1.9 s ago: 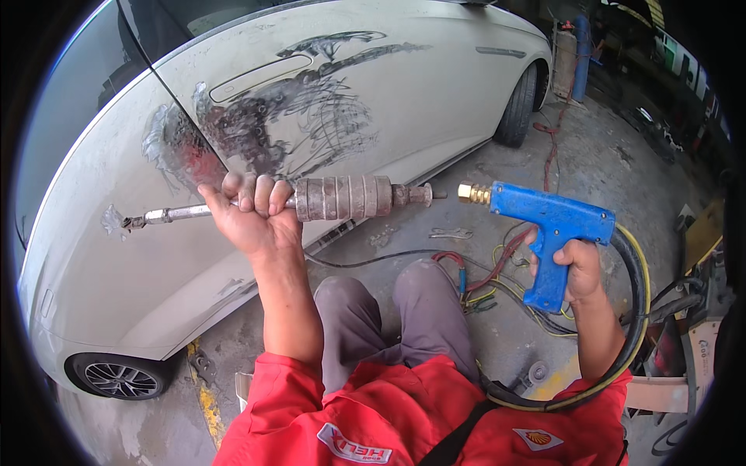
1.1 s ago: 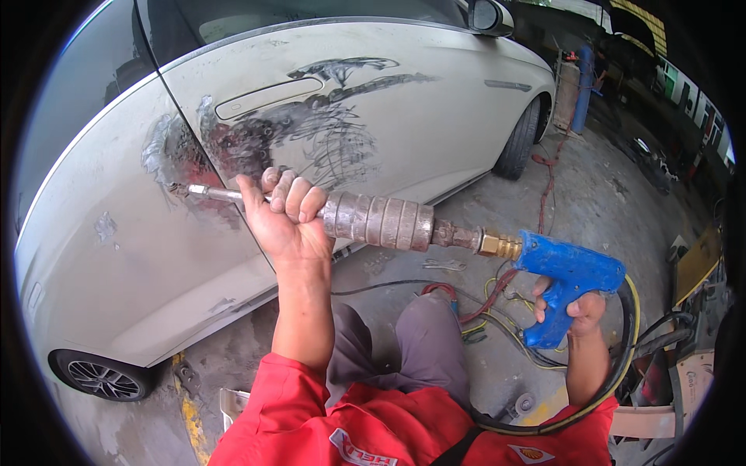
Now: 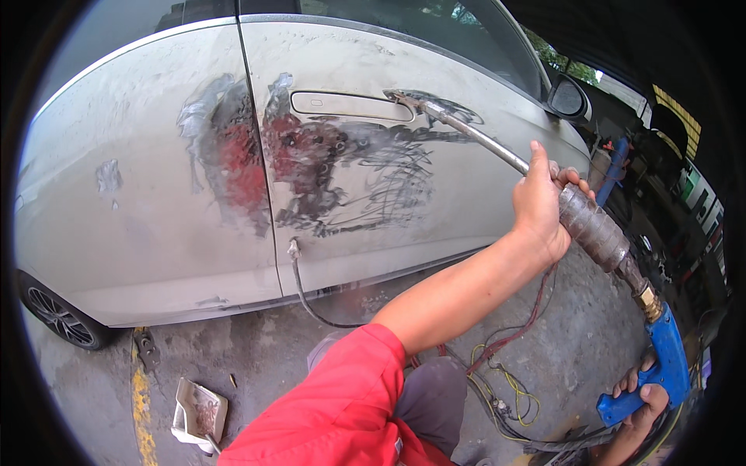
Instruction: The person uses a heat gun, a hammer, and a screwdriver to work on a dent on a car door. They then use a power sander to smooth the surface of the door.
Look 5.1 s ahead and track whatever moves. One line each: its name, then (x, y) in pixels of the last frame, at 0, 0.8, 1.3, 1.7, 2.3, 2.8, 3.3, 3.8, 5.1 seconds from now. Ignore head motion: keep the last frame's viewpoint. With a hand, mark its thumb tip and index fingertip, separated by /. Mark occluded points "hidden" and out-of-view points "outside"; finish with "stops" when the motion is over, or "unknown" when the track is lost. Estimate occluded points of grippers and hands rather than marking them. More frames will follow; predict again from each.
metal slide hammer dent puller: (559, 198) (589, 180) (562, 159) (594, 191) (588, 193) (587, 188) (594, 174) (577, 163) hidden
blue welding gun with cable: (664, 363) (677, 364) (676, 356) hidden (676, 374) (676, 368) (687, 353) (685, 348) (491, 387)
left hand: (527, 139)/(554, 169) (542, 139)/(575, 165) (497, 112)/(529, 141) (513, 143)/(558, 182) (532, 144)/(563, 170) (529, 139)/(561, 168) (526, 120)/(563, 152) (526, 127)/(552, 151) unknown
right hand: (646, 384)/(646, 361) (663, 376)/(665, 346) (662, 369)/(663, 340) (663, 386)/(664, 356) (654, 389)/(655, 360) (660, 378)/(660, 349) (677, 363)/(676, 332) (671, 362)/(673, 328) (406, 378)/(405, 373)

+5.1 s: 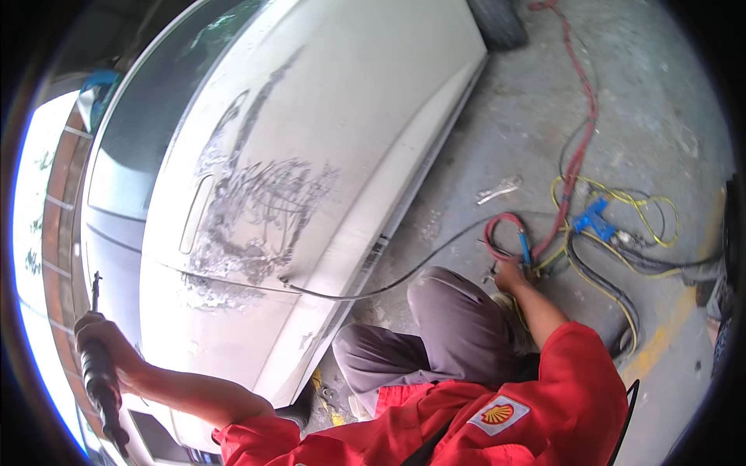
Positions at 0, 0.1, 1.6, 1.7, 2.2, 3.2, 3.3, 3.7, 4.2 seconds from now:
metal slide hammer dent puller: (98, 363) (136, 398) (380, 384) (380, 383) (357, 405) (357, 405) (357, 405) (357, 405) hidden
steel body hammer: hidden hidden (478, 267) (503, 257) (553, 230) (495, 233) (467, 236) (432, 262) (427, 257)
black and yellow flathead screwdriver: (371, 393) (371, 393) (371, 393) (371, 393) (374, 388) (280, 379) (242, 365) (245, 233) (244, 214)
left hand: (87, 371)/(77, 339) (118, 401)/(112, 387) (443, 368)/(443, 374) (450, 368)/(448, 373) (454, 391)/(457, 392) (366, 372)/(371, 367) (317, 351)/(327, 342) (217, 244)/(229, 224) (210, 226)/(207, 214)
right hand: (498, 275)/(497, 270) (489, 279)/(492, 274) (475, 286)/(476, 281) (500, 281)/(502, 275) (545, 243)/(549, 227) (477, 215)/(481, 201) (456, 230)/(458, 226) (419, 278)/(428, 280) (419, 276)/(425, 280)

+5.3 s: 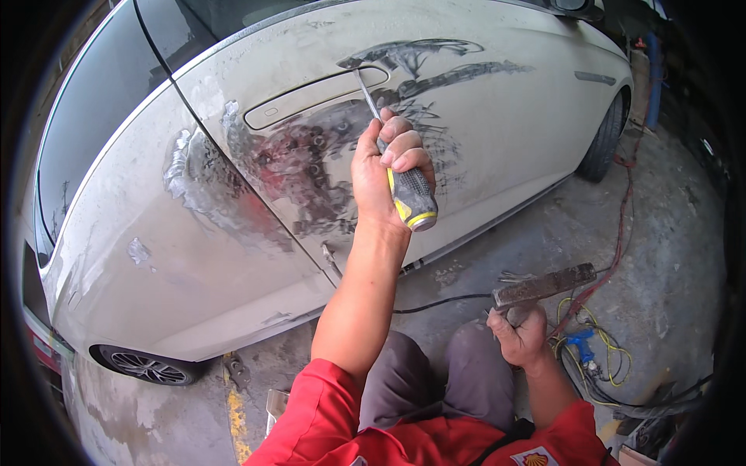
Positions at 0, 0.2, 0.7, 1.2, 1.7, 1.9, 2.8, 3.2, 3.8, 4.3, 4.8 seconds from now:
steel body hammer: (527, 305) (505, 281) (479, 330) (461, 301) (461, 310) (468, 311) (454, 302) (456, 300) (439, 293) (475, 304) (452, 289)
left hand: (374, 119)/(379, 113) (379, 122)/(385, 125) (379, 125)/(387, 128) (378, 124)/(387, 125) (385, 128)/(391, 130) (381, 123)/(389, 122) (368, 125)/(380, 123) (369, 123)/(377, 126) (371, 126)/(380, 127) (380, 122)/(389, 123) (376, 116)/(383, 117)
right hand: (492, 321)/(499, 309) (472, 291)/(488, 279) (445, 303)/(461, 281) (443, 298)/(460, 275) (440, 301)/(454, 284) (444, 297)/(458, 282) (432, 298)/(444, 273) (431, 293)/(444, 271) (428, 291)/(443, 280) (445, 293)/(457, 278) (431, 285)/(446, 266)

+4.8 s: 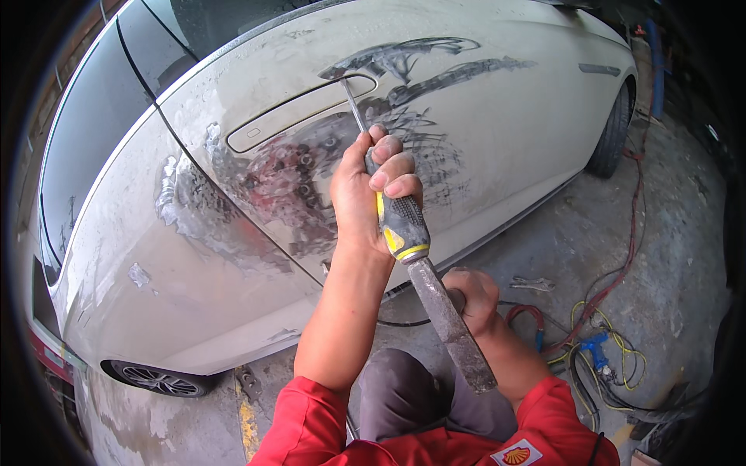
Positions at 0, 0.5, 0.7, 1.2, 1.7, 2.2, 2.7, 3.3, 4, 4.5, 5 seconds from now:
steel body hammer: (452, 315) (467, 345) (473, 335) (475, 338) (471, 333) (474, 333) (450, 319) (476, 328) (472, 350) (487, 325) (518, 261)
black and yellow flathead screwdriver: (378, 169) (382, 174) (376, 169) (381, 168) (386, 175) (372, 172) (370, 177) (370, 172) (337, 181) (317, 216) (362, 171)
left hand: (361, 131)/(368, 131) (367, 131)/(373, 133) (363, 129)/(368, 132) (365, 130)/(374, 132) (369, 133)/(375, 134) (356, 133)/(365, 135) (355, 141)/(364, 143) (355, 129)/(362, 130) (322, 137)/(338, 137) (291, 185)/(320, 174) (351, 132)/(363, 130)
right hand: (429, 311)/(446, 288) (431, 332)/(447, 311) (438, 326)/(452, 302) (442, 334)/(456, 311) (437, 316)/(449, 306) (434, 320)/(449, 300) (428, 325)/(444, 303) (438, 320)/(451, 295) (445, 324)/(457, 309) (446, 319)/(458, 300) (495, 279)/(487, 264)

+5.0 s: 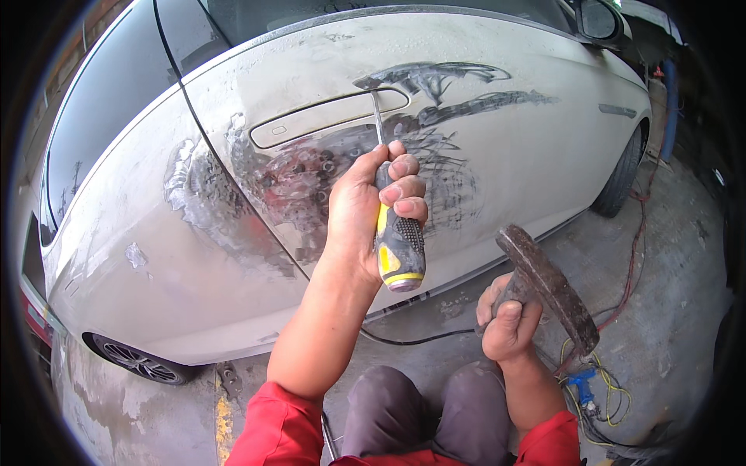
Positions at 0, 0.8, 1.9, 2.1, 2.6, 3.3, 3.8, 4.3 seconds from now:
steel body hammer: (527, 294) (426, 72) (433, 103) (431, 100) (496, 170) (484, 391) (481, 363) (434, 337)
black and yellow flathead screwdriver: (388, 188) (409, 181) (405, 185) (388, 192) (369, 190) (385, 191) (378, 185) (387, 185)
left hand: (382, 146)/(395, 146) (400, 146)/(411, 150) (396, 153)/(410, 156) (381, 160)/(393, 165) (364, 155)/(374, 157) (374, 152)/(383, 154) (372, 143)/(380, 145) (374, 145)/(383, 150)
right hand: (505, 308)/(496, 293) (419, 88)/(435, 81) (409, 113)/(421, 96) (421, 113)/(434, 102) (473, 187)/(476, 171) (431, 355)/(455, 341) (440, 346)/(457, 333) (417, 336)/(432, 322)

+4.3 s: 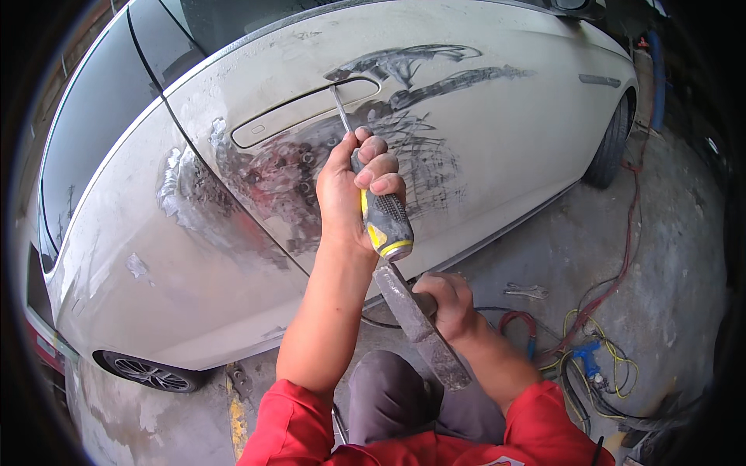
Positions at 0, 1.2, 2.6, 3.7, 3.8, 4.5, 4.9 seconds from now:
steel body hammer: (423, 315) (481, 293) (338, 195) (266, 173) (264, 175) (275, 165) (243, 170)
black and yellow flathead screwdriver: (361, 169) (324, 171) (293, 116) (287, 103) (290, 106) (306, 107) (300, 98)
left hand: (347, 132)/(354, 136) (305, 158)/(325, 152) (289, 105)/(318, 93) (281, 90)/(310, 78) (281, 92)/(311, 81) (303, 92)/(322, 90) (295, 75)/(313, 76)
right hand: (406, 314)/(420, 300) (468, 293)/(463, 306) (316, 181)/(317, 188) (249, 172)/(262, 177) (251, 176)/(264, 182) (254, 165)/(265, 169) (226, 176)/(239, 180)

